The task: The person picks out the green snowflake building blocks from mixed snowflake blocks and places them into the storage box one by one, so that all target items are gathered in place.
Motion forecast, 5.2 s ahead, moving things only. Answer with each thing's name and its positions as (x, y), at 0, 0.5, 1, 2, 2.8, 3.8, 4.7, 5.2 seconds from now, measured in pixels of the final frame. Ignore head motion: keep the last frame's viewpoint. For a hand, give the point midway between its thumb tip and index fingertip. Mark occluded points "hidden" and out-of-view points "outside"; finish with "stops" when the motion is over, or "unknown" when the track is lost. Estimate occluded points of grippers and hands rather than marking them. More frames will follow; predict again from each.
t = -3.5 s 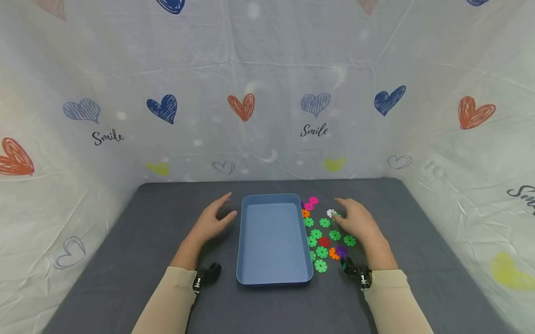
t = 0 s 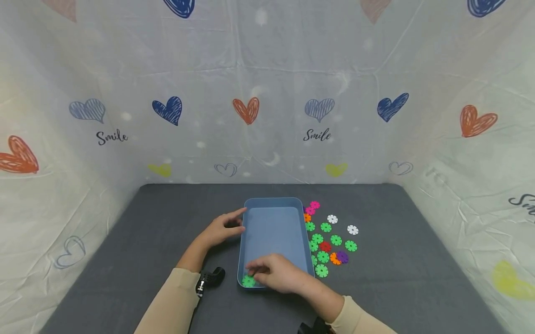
green snowflake block: (326, 227) (326, 227) (326, 227) (326, 227) (319, 207) (255, 254) (249, 265) (249, 265)
right hand: (248, 274) (280, 230) (319, 209) (325, 229) (319, 210) (254, 255) (255, 246) (289, 215)

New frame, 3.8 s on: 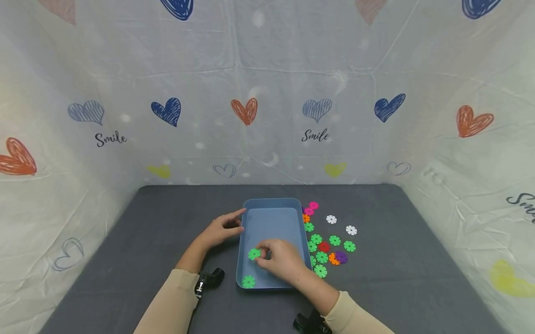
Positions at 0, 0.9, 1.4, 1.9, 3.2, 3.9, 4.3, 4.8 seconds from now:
green snowflake block: (254, 254) (248, 265) stops
green snowflake block: (308, 226) (308, 226) (308, 226) (308, 226) (307, 224) (311, 205) (283, 214) (255, 242)
right hand: (253, 256) (254, 246) (288, 215) (308, 219) (306, 225) (311, 202) (282, 211) (254, 241)

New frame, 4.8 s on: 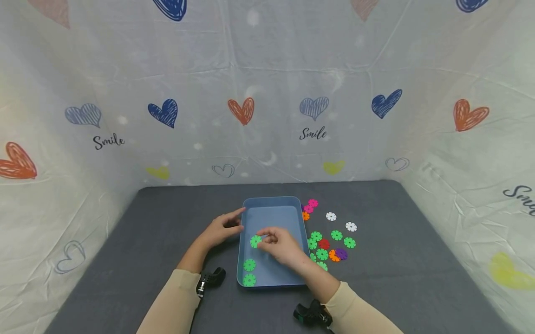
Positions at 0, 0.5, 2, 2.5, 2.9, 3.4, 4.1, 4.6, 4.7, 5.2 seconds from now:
green snowflake block: (256, 241) (251, 253) stops
green snowflake block: (316, 236) (316, 236) (316, 236) (313, 221) (284, 216) (255, 233) (252, 240) stops
right hand: (254, 241) (253, 250) (315, 239) (310, 226) (282, 219) (253, 236) (251, 236) (290, 226) (303, 223) (334, 237)

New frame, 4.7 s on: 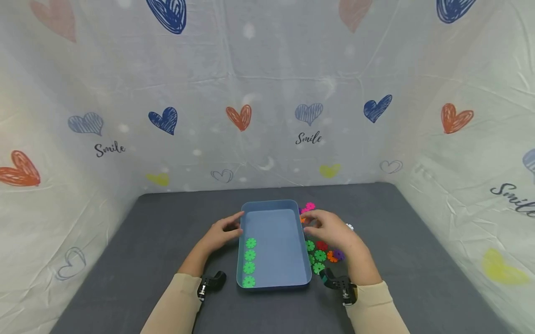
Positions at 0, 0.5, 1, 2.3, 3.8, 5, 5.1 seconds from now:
green snowflake block: (333, 236) (333, 236) (332, 232) (255, 204) (250, 230) stops
green snowflake block: (310, 245) (310, 245) (310, 245) (310, 245) (310, 245) (311, 235) (313, 229)
right hand: (300, 225) (331, 238) (331, 236) (253, 204) (265, 224) (309, 238) (310, 231)

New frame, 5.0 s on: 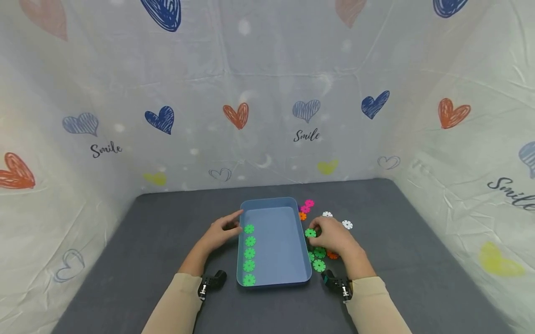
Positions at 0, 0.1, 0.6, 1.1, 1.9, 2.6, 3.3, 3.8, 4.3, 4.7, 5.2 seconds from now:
green snowflake block: (310, 233) (312, 226) (291, 227) (271, 271) (267, 278) stops
green snowflake block: (346, 240) (346, 240) (346, 240) (346, 240) (346, 240) (344, 235) (309, 209) (269, 246) (265, 261) stops
right hand: (308, 235) (309, 229) (289, 228) (268, 270) (294, 233) (341, 239) (305, 211) (267, 244) (263, 260) (278, 237) (310, 255)

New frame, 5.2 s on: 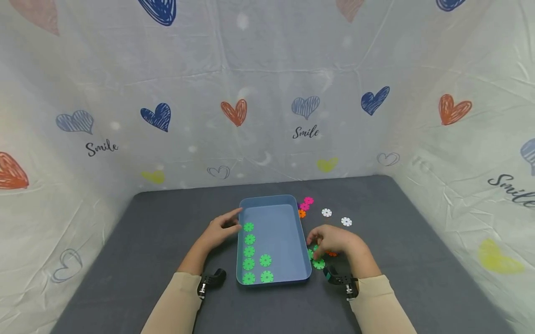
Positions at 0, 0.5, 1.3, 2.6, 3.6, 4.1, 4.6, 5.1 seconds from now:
green snowflake block: (310, 253) (309, 248) (286, 220) (263, 246) stops
green snowflake block: (319, 250) (319, 250) (319, 250) hidden (313, 240) (308, 219) (274, 219) (262, 234)
right hand: (309, 253) (311, 252) (289, 224) (277, 229) (313, 242) (308, 218) (275, 217) (262, 232)

